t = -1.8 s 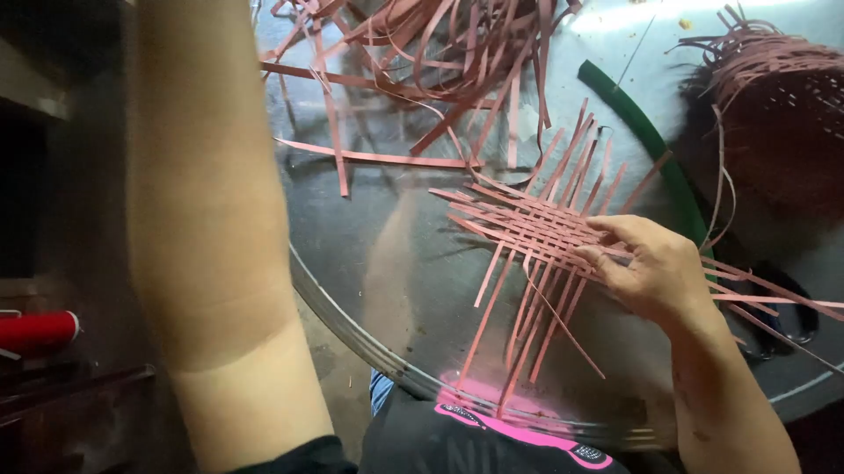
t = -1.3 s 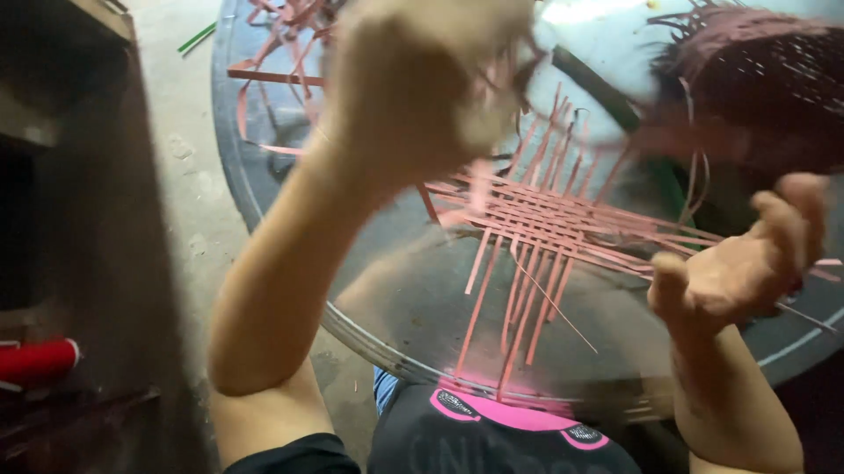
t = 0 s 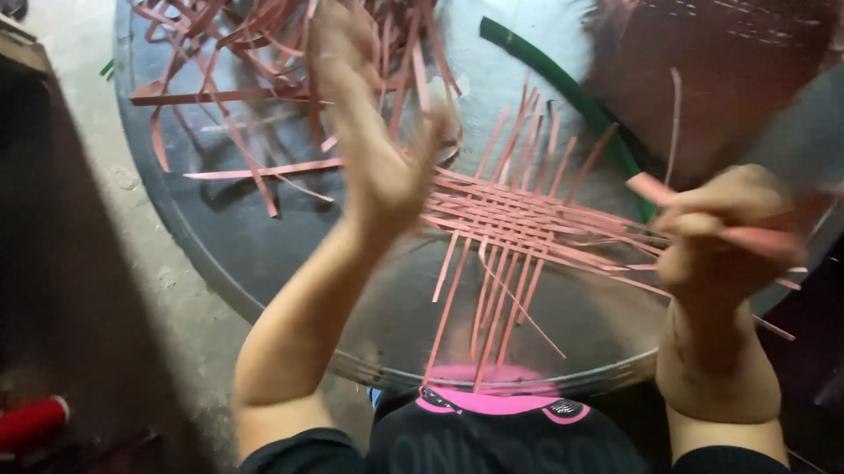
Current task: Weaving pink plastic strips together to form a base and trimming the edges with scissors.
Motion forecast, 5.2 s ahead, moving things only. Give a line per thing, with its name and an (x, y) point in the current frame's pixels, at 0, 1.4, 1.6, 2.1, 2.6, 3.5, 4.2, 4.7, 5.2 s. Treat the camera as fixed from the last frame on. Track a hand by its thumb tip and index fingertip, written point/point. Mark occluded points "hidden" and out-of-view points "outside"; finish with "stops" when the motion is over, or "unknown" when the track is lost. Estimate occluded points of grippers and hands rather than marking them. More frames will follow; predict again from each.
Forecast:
long pink plastic strip: (699, 215) (539, 108) (554, 103) (478, 350) (634, 196) (471, 213) (400, 159) (250, 184) (299, 208)
left hand: (446, 116)/(370, 36) (462, 244)/(466, 215) (433, 232)/(450, 210) (470, 241)/(495, 265) (552, 304)/(566, 309) (479, 241)/(498, 266) (418, 203)/(454, 216) (274, 173)/(289, 179) (145, 137)/(202, 126)
right hand: (703, 204)/(687, 215) (491, 284)/(490, 281) (478, 287)/(487, 291) (513, 257)/(531, 168) (753, 119)/(706, 141) (617, 166)/(616, 133) (464, 283)/(464, 283) (481, 312)/(498, 321) (497, 282)/(477, 272)

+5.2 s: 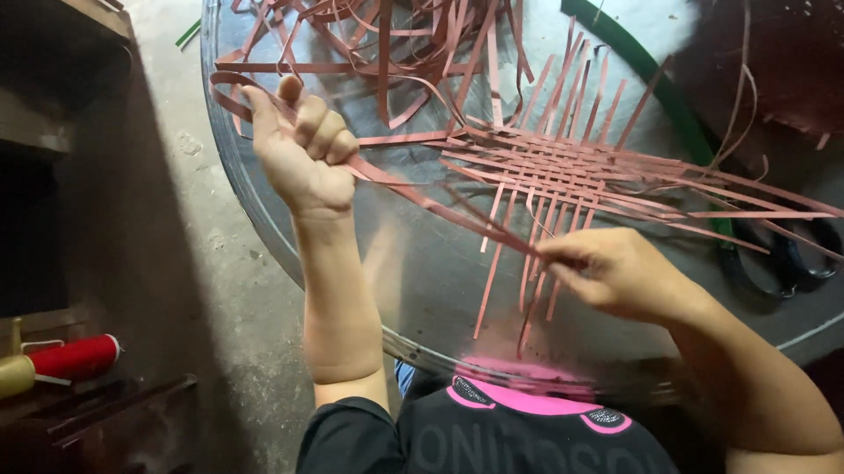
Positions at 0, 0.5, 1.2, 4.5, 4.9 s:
large black-handled scissors: (768, 250) (768, 250) (768, 250) outside outside
long pink plastic strip: (369, 174) (357, 180) (361, 181) (491, 236) (493, 235)
left hand: (241, 90)/(291, 85) (229, 106)/(250, 69) (204, 111)/(223, 88) (548, 172)/(550, 180) (551, 173)/(563, 169)
right hand: (553, 272)/(533, 259) (540, 260)/(551, 283) (538, 270)/(575, 294) outside outside/(825, 292)

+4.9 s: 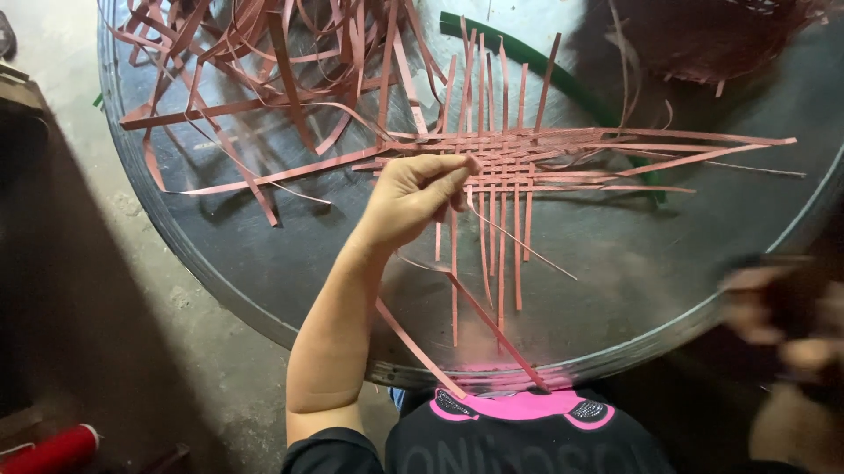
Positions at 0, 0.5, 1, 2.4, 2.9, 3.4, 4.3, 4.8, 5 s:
large black-handled scissors: (785, 290) (486, 259) (491, 256) (495, 242) (517, 222) (552, 205) (717, 157) (698, 171) (658, 193)
long pink plastic strip: (429, 244) (331, 258) (343, 250) (284, 201) (203, 177) (194, 150) (469, 112) (477, 99) (455, 144)
pink plastic strip piece: hidden hidden hidden (343, 271) (237, 192) (227, 169) stops
left hand: (470, 173)/(481, 166) (334, 137)/(355, 148) (379, 171)/(388, 179) (207, 114)/(225, 112) (125, 161)/(153, 160) (196, 149)/(112, 133) (344, 165)/(359, 160) (333, 130)/(355, 101) (520, 216)/(521, 196)
right hand: (814, 235)/(754, 224) (548, 322)/(497, 311) (564, 313)/(504, 306) (485, 291)/(514, 297) (511, 279)/(527, 278) (524, 255)/(533, 258) (664, 204)/(637, 171) (594, 181)/(617, 173) (545, 204)/(580, 200)

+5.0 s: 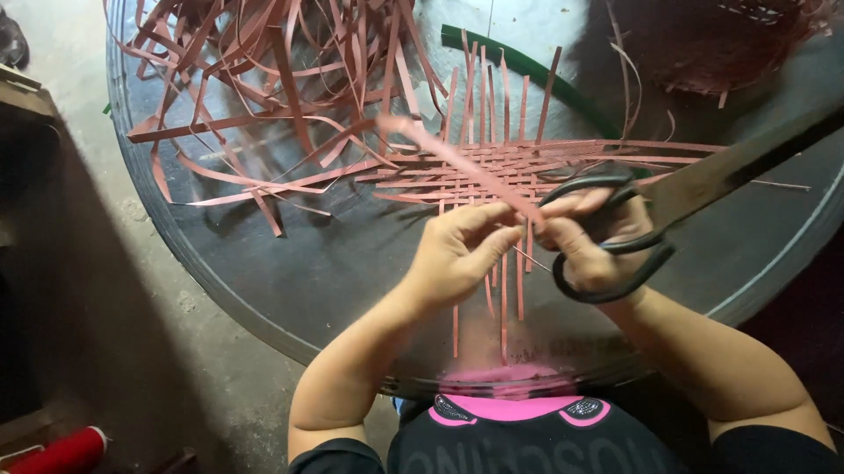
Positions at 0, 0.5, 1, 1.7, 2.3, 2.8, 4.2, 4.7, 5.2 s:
large black-handled scissors: (659, 208) (526, 255) (506, 276) (500, 262) (495, 266) (496, 265) (520, 259) (504, 263) (498, 262)
long pink plastic strip: (455, 158) (279, 135) (284, 98) (309, 71) (307, 98) stops
left hand: (520, 230)/(521, 210) (354, 162)/(355, 152) (337, 133)/(309, 80) (383, 148)/(361, 91) (375, 151)/(349, 110) (373, 152)/(353, 110) (376, 154)/(355, 113) (384, 155)/(362, 114) (385, 162)/(362, 120)
right hand: (545, 217)/(581, 214) (514, 327)/(508, 268) (527, 348)/(519, 287) (530, 337)/(490, 277) (535, 360)/(480, 279) (544, 361)/(479, 279) (512, 262)/(499, 251) (521, 317)/(487, 260) (540, 362)/(478, 260)

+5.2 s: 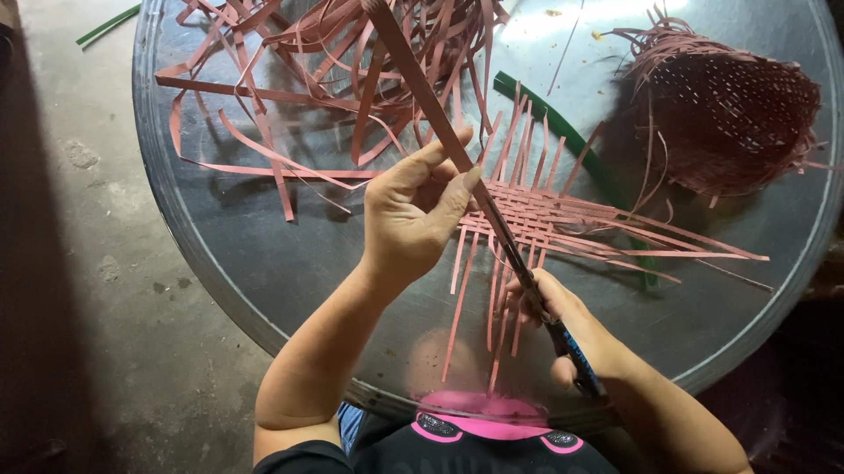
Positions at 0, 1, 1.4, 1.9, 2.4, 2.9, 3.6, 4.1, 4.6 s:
long pink plastic strip: (426, 97) (426, 100) (423, 99) (419, 100) (421, 99) (421, 102) (410, 106) (433, 103) (441, 105)
left hand: (473, 176)/(466, 133) (475, 178)/(468, 134) (474, 173)/(466, 132) (472, 172)/(461, 129) (460, 166)/(458, 130) (458, 162)/(458, 135) (424, 142)/(429, 129) (468, 168)/(461, 169) (471, 175)/(467, 179)
right hand: (573, 396)/(505, 289) (573, 382)/(516, 314) (561, 371)/(523, 321) (548, 362)/(524, 321) (545, 362)/(532, 318) (540, 356)/(534, 316) (535, 353)/(531, 312) (573, 372)/(518, 311) (561, 370)/(524, 317)

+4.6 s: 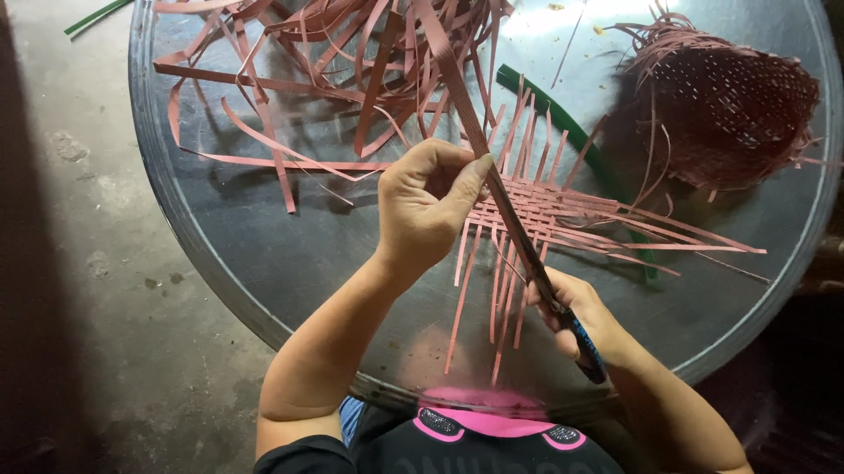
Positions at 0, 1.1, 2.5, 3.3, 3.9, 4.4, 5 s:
long pink plastic strip: (456, 90) (451, 99) (414, 100) (405, 100) (406, 102) (423, 103) (424, 104)
left hand: (485, 161)/(481, 166) (473, 150)/(481, 168) (450, 138)/(445, 151) (445, 139)/(439, 155) (445, 138)/(439, 153) (456, 142)/(450, 158) (450, 133)/(450, 150)
right hand: (571, 357)/(530, 307) (548, 341)/(537, 304) (568, 362)/(522, 313) (544, 349)/(526, 313) (541, 346)/(533, 309) (561, 350)/(525, 299) (578, 348)/(518, 297)

